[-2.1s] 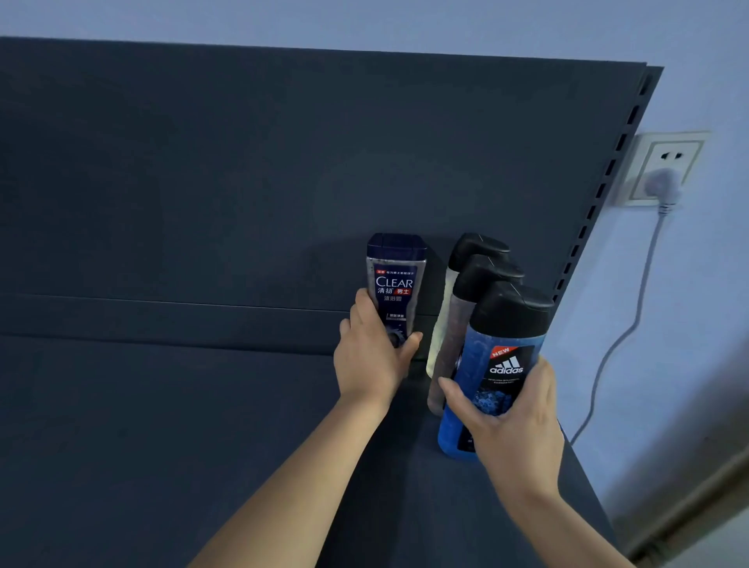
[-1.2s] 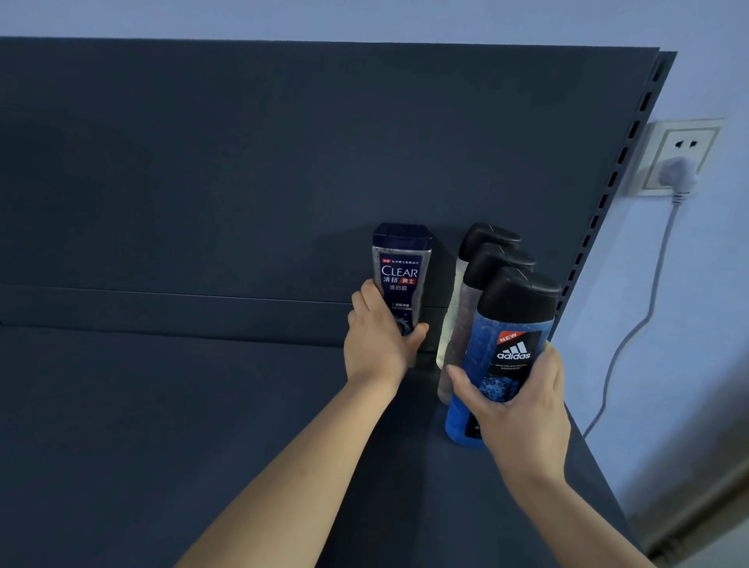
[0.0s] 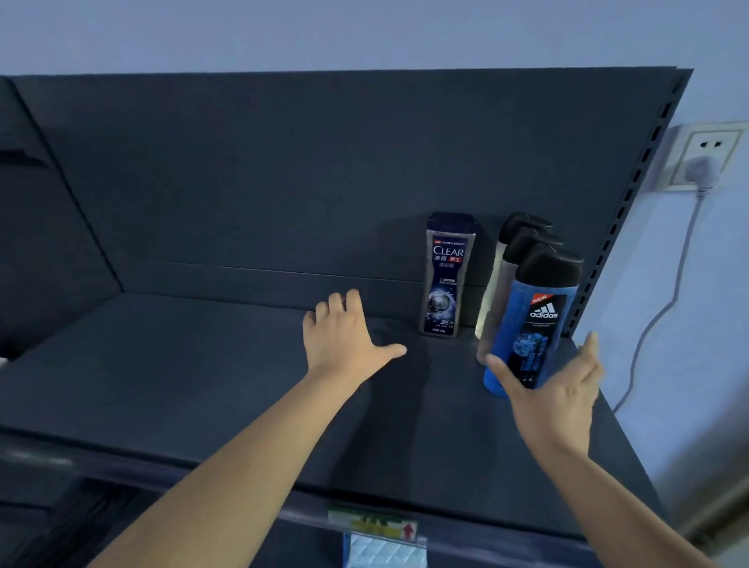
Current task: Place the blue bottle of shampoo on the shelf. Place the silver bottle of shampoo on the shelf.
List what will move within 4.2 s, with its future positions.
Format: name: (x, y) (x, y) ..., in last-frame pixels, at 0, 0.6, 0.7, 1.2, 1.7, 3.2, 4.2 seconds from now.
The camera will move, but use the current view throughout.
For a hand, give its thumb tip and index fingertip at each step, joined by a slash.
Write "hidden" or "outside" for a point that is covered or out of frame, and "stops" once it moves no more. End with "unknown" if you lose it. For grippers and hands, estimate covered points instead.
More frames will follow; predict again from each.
left hand: (407, 344)/(352, 289) outside outside unknown
right hand: (488, 357)/(590, 330) outside/(47, 402) outside outside unknown

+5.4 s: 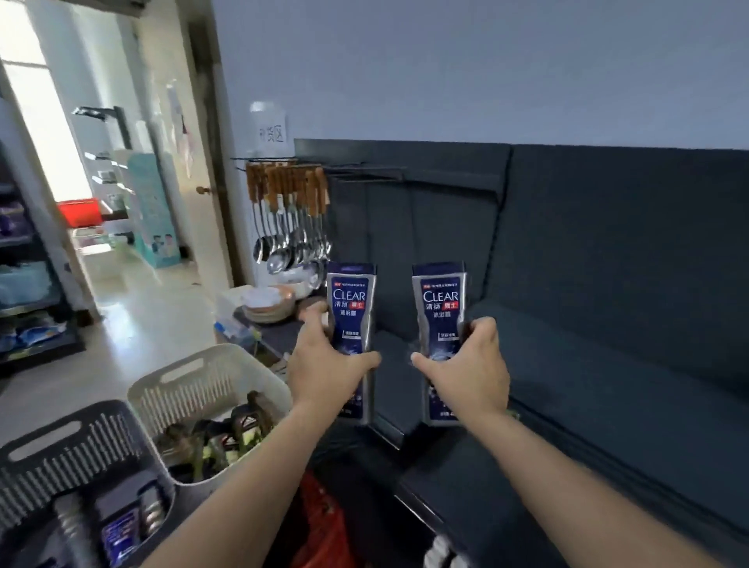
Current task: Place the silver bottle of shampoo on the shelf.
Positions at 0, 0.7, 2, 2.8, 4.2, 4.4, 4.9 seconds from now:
navy and silver Clear bottle: (350, 343) (638, 368) outside outside stops
navy and silver Clear bottle: (441, 343) outside outside outside hidden hidden hidden
left hand: (381, 353)/(334, 305) (681, 399)/(651, 299) outside outside (67, 452)/(37, 442) (42, 460)/(15, 457) (16, 494)/(20, 513)
right hand: (413, 352)/(463, 334) outside outside outside (124, 441)/(140, 407) (111, 455)/(116, 429) (136, 519)/(139, 494)

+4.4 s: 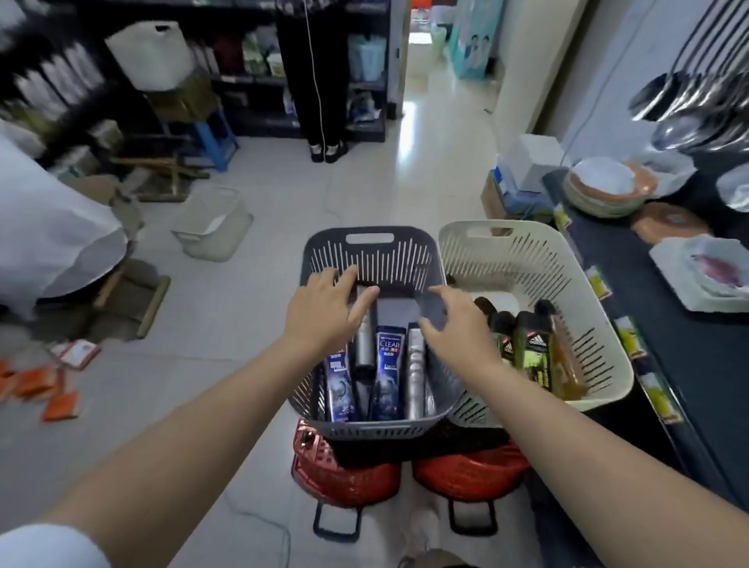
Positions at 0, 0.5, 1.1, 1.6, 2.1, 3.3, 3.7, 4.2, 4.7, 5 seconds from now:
navy and silver Clear bottle: (339, 381) (339, 381) (338, 369) (336, 362) (338, 363) outside hidden hidden hidden hidden
navy and silver Clear bottle: (365, 336) (365, 336) (363, 337) (360, 345) (364, 337) outside hidden hidden hidden hidden
left hand: (373, 285)/(352, 261) (339, 282)/(336, 294) (358, 392)/(312, 364) (358, 392)/(312, 363) (366, 388)/(311, 363) outside/(699, 305) unknown
right hand: (421, 316)/(430, 287) (402, 359)/(407, 334) (355, 331)/(371, 320) (340, 323)/(363, 321) (340, 311)/(372, 303) outside unknown

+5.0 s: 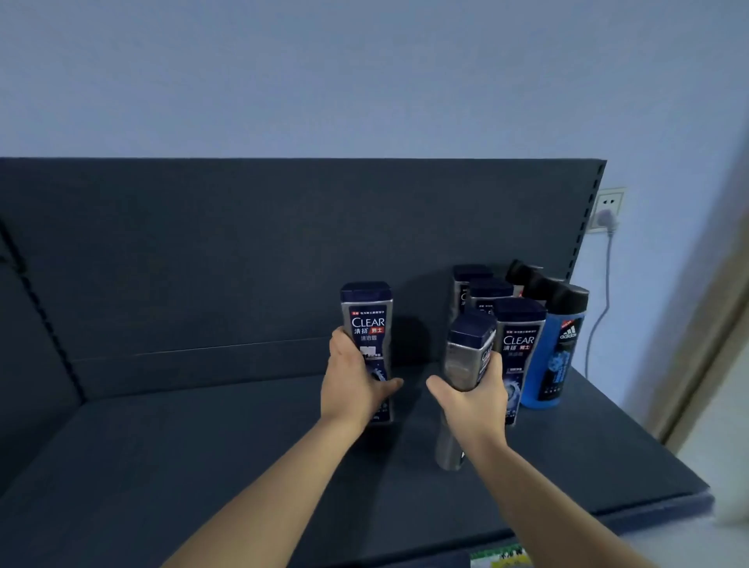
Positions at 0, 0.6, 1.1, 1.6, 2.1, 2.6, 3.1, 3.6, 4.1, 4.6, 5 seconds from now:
navy and silver Clear bottle: (369, 353) (409, 329) (417, 320) (417, 320) (415, 279) stops
navy and silver Clear bottle: (465, 389) (460, 378) (458, 372) (458, 377) (448, 377) (436, 381) (425, 351) (423, 337) (429, 340) (441, 348) (441, 348)
left hand: (406, 380)/(360, 341) (432, 350)/(395, 316) (427, 339)/(393, 306) (427, 343)/(396, 306) (403, 395)/(412, 367) (429, 428)/(425, 384) (424, 389)/(412, 361) (416, 373)/(412, 356) (429, 401)/(404, 361) (379, 469)/(321, 428) outside
right hand: (434, 380)/(459, 361) (430, 388)/(451, 358) (430, 385)/(447, 352) (429, 385)/(450, 352) (425, 387)/(430, 361) (436, 401)/(431, 375) (411, 371)/(424, 349) (404, 348)/(438, 331) (407, 352)/(439, 339) (375, 429)/(412, 381) outside/(188, 525)

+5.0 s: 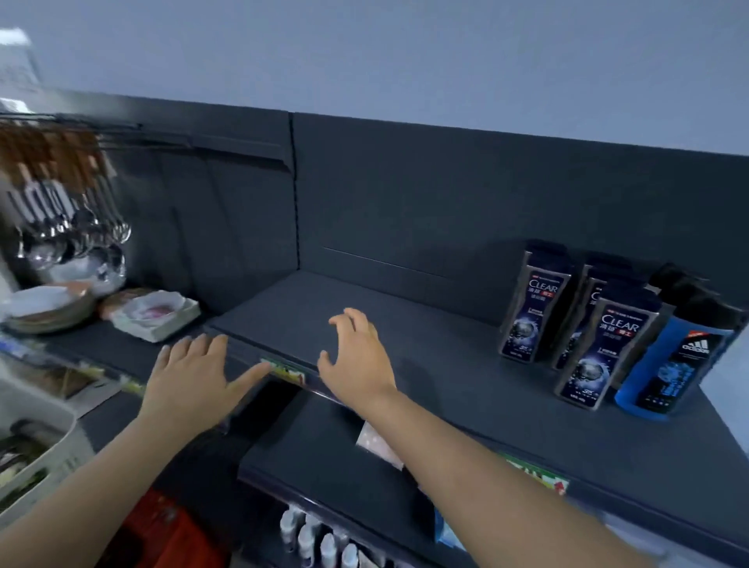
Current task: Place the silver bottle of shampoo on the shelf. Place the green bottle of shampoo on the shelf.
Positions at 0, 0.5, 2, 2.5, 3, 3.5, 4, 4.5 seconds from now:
left hand: (271, 360)/(223, 332) outside outside unknown
right hand: (324, 346)/(332, 316) outside outside outside outside outside outside outside

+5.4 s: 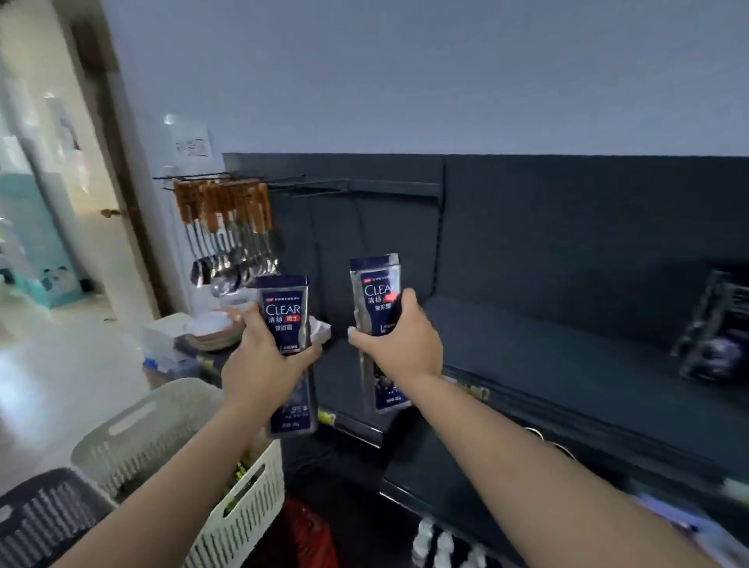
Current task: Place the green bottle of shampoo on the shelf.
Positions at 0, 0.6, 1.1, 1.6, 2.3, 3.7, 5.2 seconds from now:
navy and silver Clear bottle: (288, 355) (621, 352) (745, 354) outside outside hidden hidden
navy and silver Clear bottle: (383, 333) outside outside outside outside outside hidden
left hand: (320, 343)/(259, 305) (666, 361)/(603, 298) outside/(737, 306) outside outside/(739, 310) (405, 385)/(369, 336) (215, 475)/(181, 480)
right hand: (347, 329)/(389, 313) outside outside outside outside (455, 385)/(459, 354) (227, 455)/(231, 435)

